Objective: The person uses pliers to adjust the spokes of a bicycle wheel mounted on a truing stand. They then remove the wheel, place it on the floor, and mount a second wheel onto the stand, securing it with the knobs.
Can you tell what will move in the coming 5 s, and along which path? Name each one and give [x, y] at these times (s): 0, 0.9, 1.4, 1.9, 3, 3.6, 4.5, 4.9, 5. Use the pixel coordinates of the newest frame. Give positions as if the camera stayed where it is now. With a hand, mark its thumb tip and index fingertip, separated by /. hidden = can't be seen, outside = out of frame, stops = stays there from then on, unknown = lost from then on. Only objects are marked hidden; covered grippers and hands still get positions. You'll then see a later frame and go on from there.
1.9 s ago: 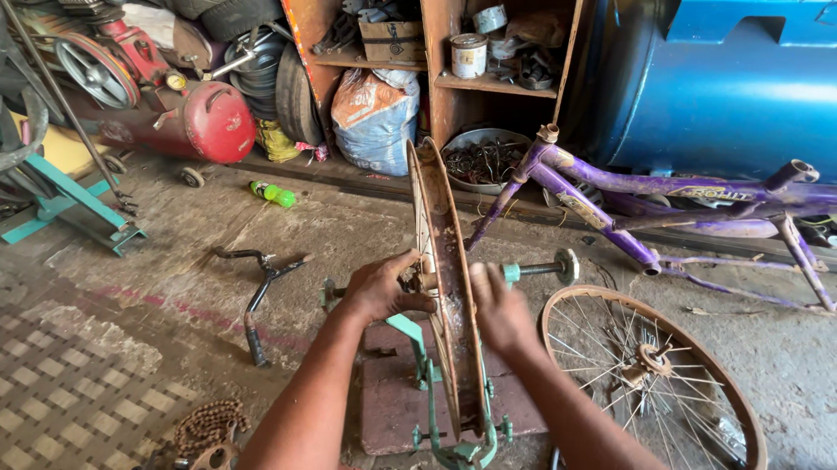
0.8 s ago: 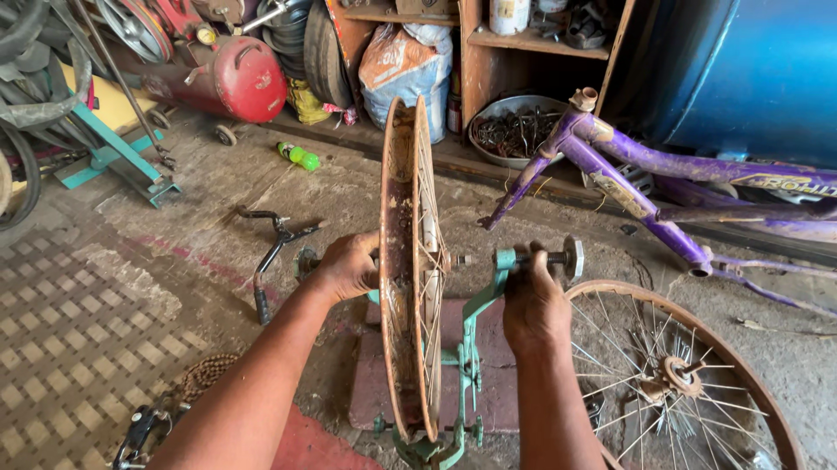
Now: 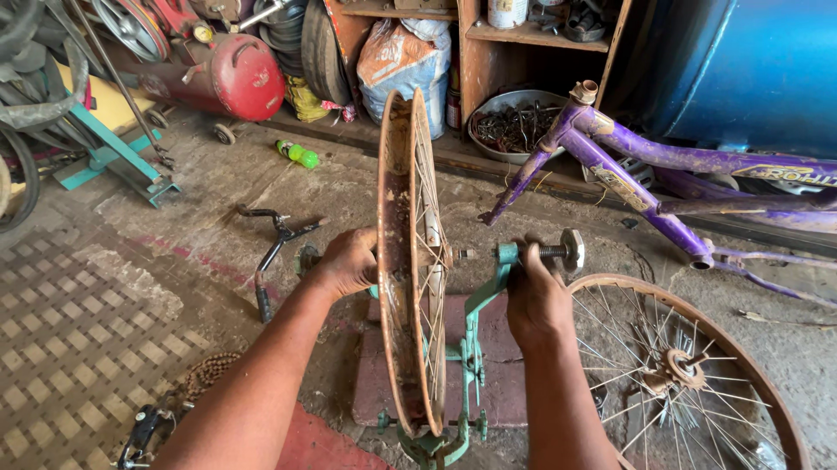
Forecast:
right hand: [533, 249]/[526, 240] [532, 252]/[528, 242] [533, 253]/[528, 242] [536, 249]/[529, 242] [536, 253]/[530, 242] [532, 247]/[526, 251] [523, 281]/[526, 283] [538, 243]/[534, 242] [536, 241]/[533, 242]

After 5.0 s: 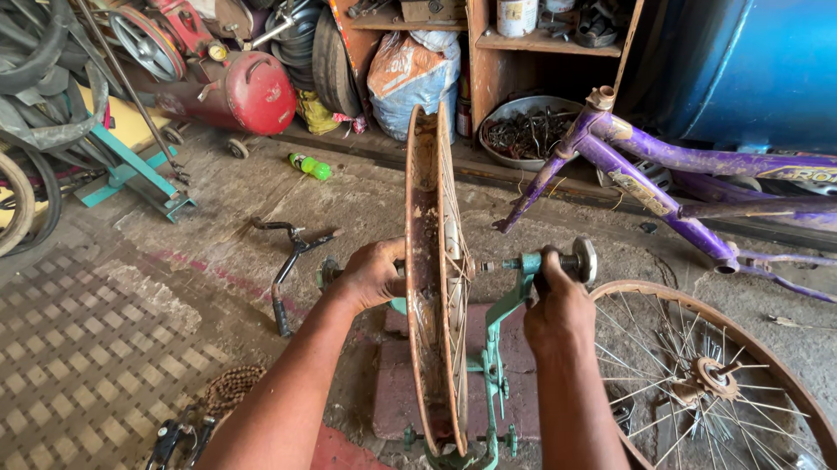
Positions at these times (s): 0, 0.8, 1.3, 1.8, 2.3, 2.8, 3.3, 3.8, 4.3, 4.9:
rusty spoked bicycle wheel: [437, 275] [439, 274] [441, 276] [439, 275] [435, 273] [449, 277] [456, 291] [460, 277] stops
round metal knob with threaded rod: [585, 261] [584, 261] [583, 262] [581, 264] [578, 262] [578, 277] [578, 277] [578, 277] [583, 274] [586, 277]
left hand: [421, 288]/[422, 251] [420, 284]/[421, 245] [423, 286]/[425, 246] [419, 288]/[424, 252] [416, 283]/[417, 253] [395, 254]/[383, 224] [357, 280]/[351, 272] [340, 282]/[349, 260] [339, 265]/[345, 274] [354, 245]/[360, 265]
right hand: [557, 253]/[554, 253] [555, 260]/[550, 255] [559, 260]/[550, 254] [557, 261]/[551, 254] [559, 260]/[552, 255] [602, 213]/[608, 204] [441, 201]/[478, 196] [566, 437]/[564, 396] [579, 259]/[598, 231] [585, 262]/[586, 249]

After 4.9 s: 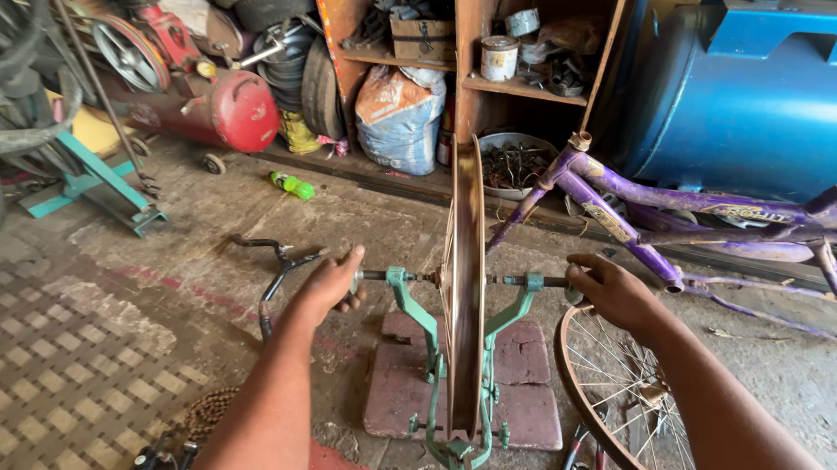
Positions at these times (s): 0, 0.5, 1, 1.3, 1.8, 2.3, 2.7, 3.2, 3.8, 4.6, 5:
left hand: [363, 251]/[364, 271] [357, 259]/[346, 255] [353, 251]/[351, 254] [349, 250]/[354, 268] [360, 259]/[358, 252] [359, 254]/[358, 262] [366, 256]/[367, 253] [358, 241]/[367, 264] [362, 245]/[365, 266] [415, 279]/[423, 282] [418, 276]/[424, 283]
right hand: [574, 270]/[571, 260] [575, 262]/[570, 258] [579, 261]/[570, 258] [580, 259]/[580, 257] [577, 268]/[572, 261] [578, 265]/[572, 260] [577, 274]/[577, 265] [577, 271]/[565, 262] [579, 255]/[564, 264] [494, 282]/[496, 274] [493, 270]/[492, 231]

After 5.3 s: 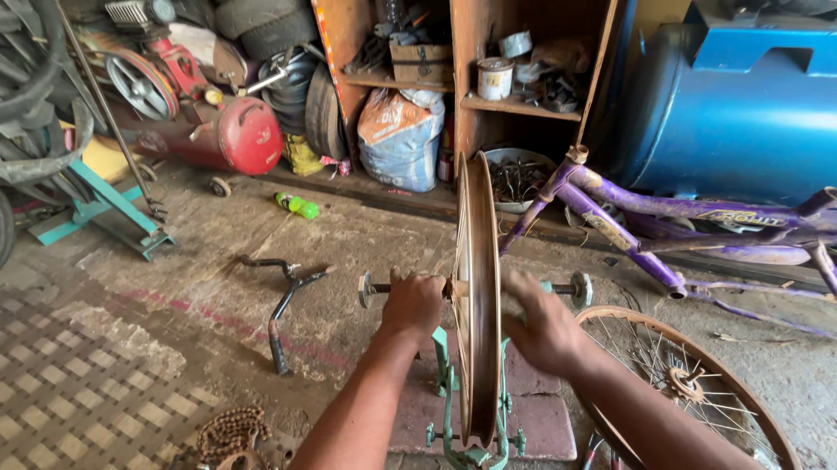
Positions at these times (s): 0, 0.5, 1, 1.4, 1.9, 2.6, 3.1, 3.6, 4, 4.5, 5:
small round metal spoke wrench: outside outside outside outside [570, 420] [516, 302] hidden hidden hidden hidden hidden
left hand: [428, 283]/[434, 302] [437, 287]/[433, 273] [444, 377]/[444, 366] [440, 377]/[442, 365] [434, 341]/[430, 330] [427, 416]/[414, 422] [427, 411]/[426, 402] [425, 402]/[423, 394] [424, 409]/[425, 402] stops
right hand: [509, 314]/[493, 278] [521, 360]/[509, 349] [524, 349]/[521, 329] [571, 421]/[581, 422] outside [521, 322]/[523, 315] [553, 339]/[555, 327] [549, 341]/[550, 326] [542, 342]/[545, 328] [539, 344]/[542, 332] [540, 346]/[543, 335]

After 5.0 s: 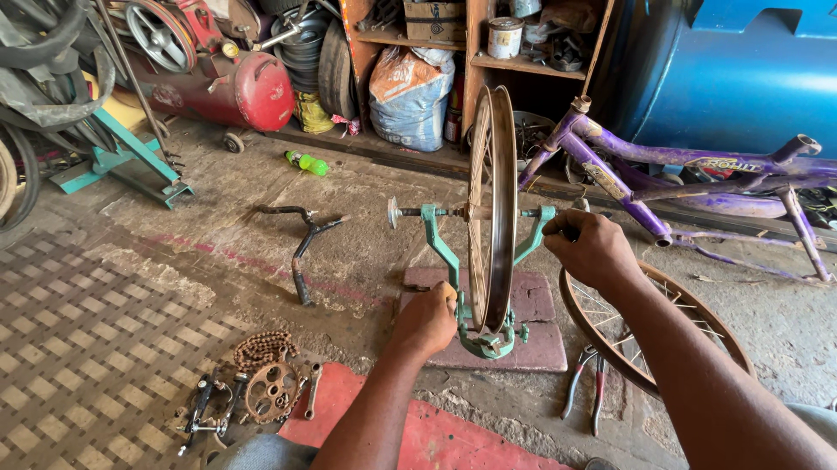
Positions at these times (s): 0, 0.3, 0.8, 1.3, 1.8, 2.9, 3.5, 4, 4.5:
rusty spoked bicycle wheel: [492, 211] [492, 211] [491, 204] [483, 194] [473, 199] [478, 182] [478, 182] [471, 190] [467, 193]
small round metal spoke wrench: hidden hidden [516, 287] [493, 297] [489, 300] [486, 262] [479, 267] [454, 284] [450, 285]
left hand: [451, 302]/[449, 299] [461, 319]/[460, 302] [468, 337]/[468, 322] [482, 333]/[485, 318] [477, 334]/[468, 333] [470, 289]/[464, 309] [462, 273]/[450, 282] [428, 313]/[420, 316] [427, 315]/[416, 317]
right hand: [547, 240]/[549, 235] [548, 242]/[549, 237] [521, 291]/[513, 281] [494, 299]/[484, 295] [488, 305]/[478, 295] [494, 271]/[484, 265] [489, 272]/[477, 264] [460, 285]/[451, 282] [452, 286]/[444, 288]

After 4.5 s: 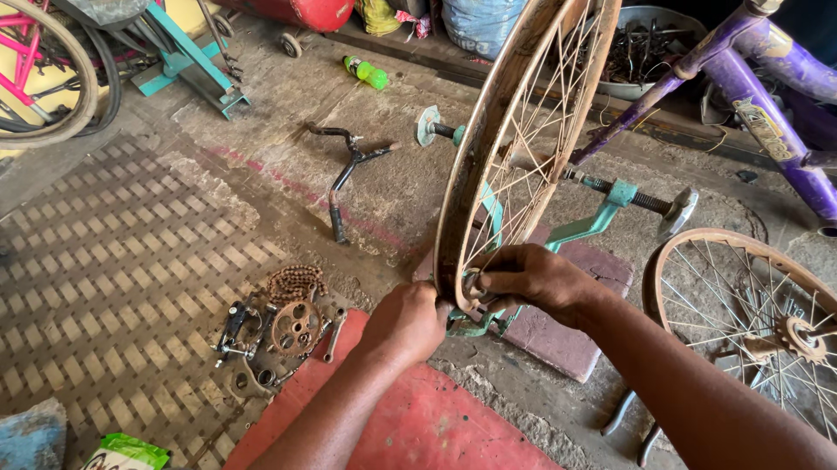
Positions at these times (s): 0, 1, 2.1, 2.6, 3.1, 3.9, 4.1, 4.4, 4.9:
right hand: [480, 281]/[475, 277] [485, 271]/[480, 264] [488, 284]/[484, 279] [488, 274]/[475, 269] [473, 272]/[490, 294] [478, 290]/[469, 278] [471, 283]/[469, 279] [465, 279]/[492, 288] [485, 287]/[481, 277]

